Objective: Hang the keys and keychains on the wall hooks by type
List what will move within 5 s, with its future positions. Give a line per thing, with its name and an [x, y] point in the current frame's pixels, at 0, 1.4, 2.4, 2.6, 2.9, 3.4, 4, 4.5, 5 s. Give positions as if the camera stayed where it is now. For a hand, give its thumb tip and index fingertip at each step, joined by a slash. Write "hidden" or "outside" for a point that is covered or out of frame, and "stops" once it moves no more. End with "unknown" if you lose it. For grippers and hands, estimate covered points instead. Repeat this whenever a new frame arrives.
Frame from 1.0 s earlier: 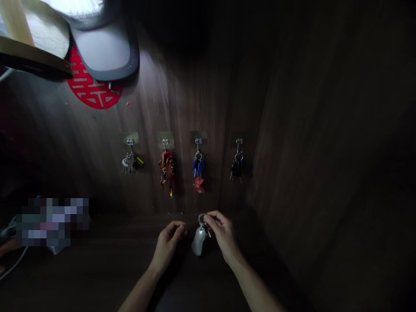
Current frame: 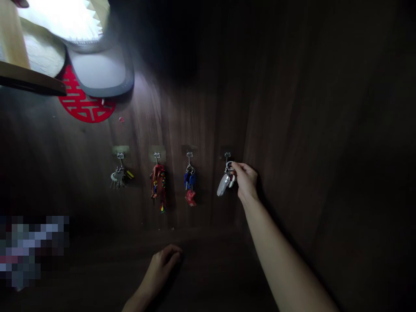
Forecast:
left hand: [181, 253]/[183, 257] [179, 255]/[182, 258] [176, 259]/[180, 261] [176, 257]/[179, 261] [171, 261]/[172, 270] [28, 278]/[79, 227] [8, 259]/[52, 214] [96, 192]/[103, 182] [119, 173]/[120, 171]
right hand: [232, 162]/[233, 165] [226, 210]/[223, 202] [193, 264]/[184, 269] [190, 268]/[183, 273] [185, 270]/[182, 279] [165, 242]/[162, 220] [170, 219]/[174, 201] [122, 200]/[129, 186] [119, 184]/[116, 174]

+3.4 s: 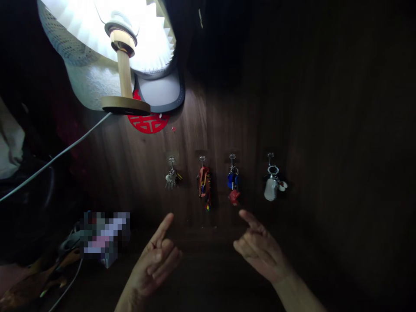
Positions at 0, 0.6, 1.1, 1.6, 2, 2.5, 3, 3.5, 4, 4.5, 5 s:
bunch of silver keys: [171, 179] [171, 179] [171, 179] [169, 176] [169, 174] [167, 173] [161, 170] [157, 173] [153, 244] [169, 252] [169, 252]
key with yellow tag: [179, 176] [179, 176] [179, 176] hidden hidden hidden hidden [173, 170] hidden hidden hidden
left hand: [162, 252]/[173, 219] [133, 240]/[143, 208] [163, 193]/[162, 184] [176, 175]/[174, 174] [178, 174]/[178, 174] [176, 175]/[177, 175] [172, 171]/[171, 171] [166, 175]/[166, 168] [162, 256]/[162, 248] [202, 179]/[199, 173] [214, 178]/[210, 179]
right hand: [249, 234]/[236, 216] [242, 216]/[237, 200] [187, 199]/[188, 187] [177, 186]/[173, 177] [181, 178]/[173, 174] [182, 167]/[172, 162] [181, 165]/[171, 163] [183, 166]/[171, 163] [185, 169]/[171, 163] [214, 185]/[207, 176] [218, 170]/[206, 164]

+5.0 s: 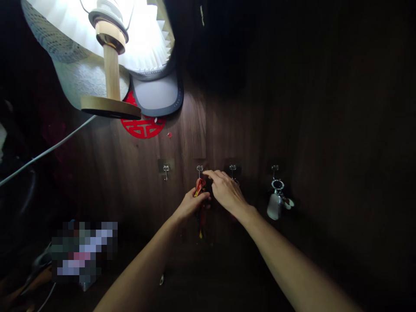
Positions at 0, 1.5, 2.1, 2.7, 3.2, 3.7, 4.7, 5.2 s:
grey fob keychain with white tags: [276, 204] [276, 204] [276, 204] [276, 204] [280, 195] [275, 202] [221, 309] outside
red multicolored cord keychain bunch: [202, 196] hidden [166, 276] stops
blue fob keys with red charm: [236, 186] [232, 192] [232, 185] [203, 308] stops
bunch of black keys: hidden hidden hidden [273, 193] [275, 200] [280, 201] [225, 265] [211, 258]
left hand: [211, 192]/[207, 191] [250, 184]/[245, 189] [255, 185]/[248, 188] [241, 241]/[237, 227] [299, 189]/[290, 193] [292, 189]/[291, 194] [241, 270]/[235, 256] [176, 276]/[179, 256]
right hand: [216, 182]/[203, 175] [250, 199]/[238, 194] [250, 182]/[236, 171] [296, 192]/[289, 186] [307, 193]/[287, 198] [299, 183]/[280, 171] [267, 241]/[253, 225] [217, 303]/[208, 295]

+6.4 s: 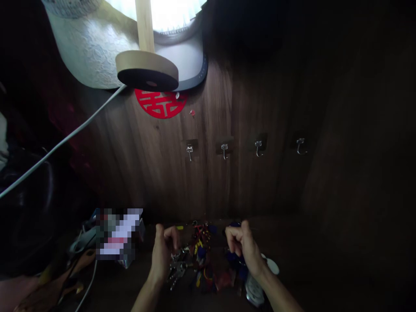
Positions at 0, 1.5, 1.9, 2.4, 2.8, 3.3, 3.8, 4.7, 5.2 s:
key with yellow tag: [180, 228] [180, 228] [181, 232] [183, 233] [204, 245] [208, 247] [229, 192] [227, 170] [227, 169]
left hand: [161, 224]/[174, 250] [170, 237]/[174, 223] [169, 240]/[176, 233] [178, 236]/[182, 231] [198, 248]/[201, 245] [202, 250]/[205, 247] [203, 254]/[209, 252] stops
right hand: [243, 222]/[232, 253] [223, 230]/[221, 253] [218, 237]/[219, 257] [216, 242]/[218, 261] [211, 247]/[207, 248] [210, 248]/[208, 252] [228, 180]/[230, 185] [226, 161]/[228, 163] [228, 184]/[227, 185]

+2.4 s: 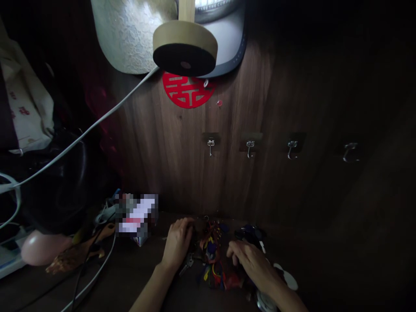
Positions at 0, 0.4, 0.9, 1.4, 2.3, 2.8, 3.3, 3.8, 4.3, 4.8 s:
key with yellow tag: [195, 225] [216, 242] [219, 244] [250, 193] [250, 169] stops
left hand: [190, 228]/[194, 224] [210, 244]/[213, 241] [214, 246]/[217, 244] [214, 251]/[220, 250] [214, 249]/[221, 249] [214, 249]/[221, 250] [213, 249]/[221, 250] [213, 246]/[220, 250] [186, 229]/[191, 226] [196, 237]/[199, 239]
right hand: [231, 242]/[230, 261] [225, 246]/[220, 246] [223, 247]/[221, 250] [253, 180]/[254, 186] [252, 159]/[253, 162] [250, 185]/[249, 185] [232, 234]/[229, 232] [231, 250]/[219, 249] [234, 249]/[226, 250] [239, 248]/[227, 244]

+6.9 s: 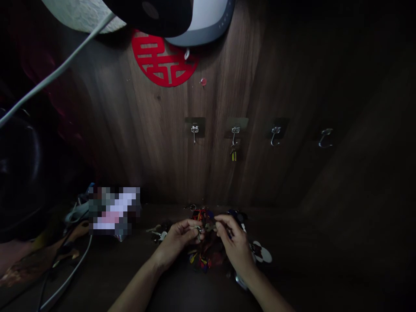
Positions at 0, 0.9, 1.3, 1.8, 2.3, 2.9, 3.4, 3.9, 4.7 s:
small metal key on ring: [203, 231] [205, 231] [207, 231] [218, 223] [230, 193] [237, 146] [235, 151] stops
left hand: [200, 231]/[202, 227] [203, 235]/[205, 226] [204, 235]/[205, 226] [192, 222]/[194, 221] [192, 232]/[199, 232] stops
right hand: [219, 224]/[214, 221] [214, 228]/[211, 232] [216, 227]/[214, 229] [223, 222]/[220, 224] [236, 189]/[234, 193] [242, 141]/[241, 146] [238, 147]/[238, 150] [237, 168]/[236, 169] [216, 224]/[210, 219]

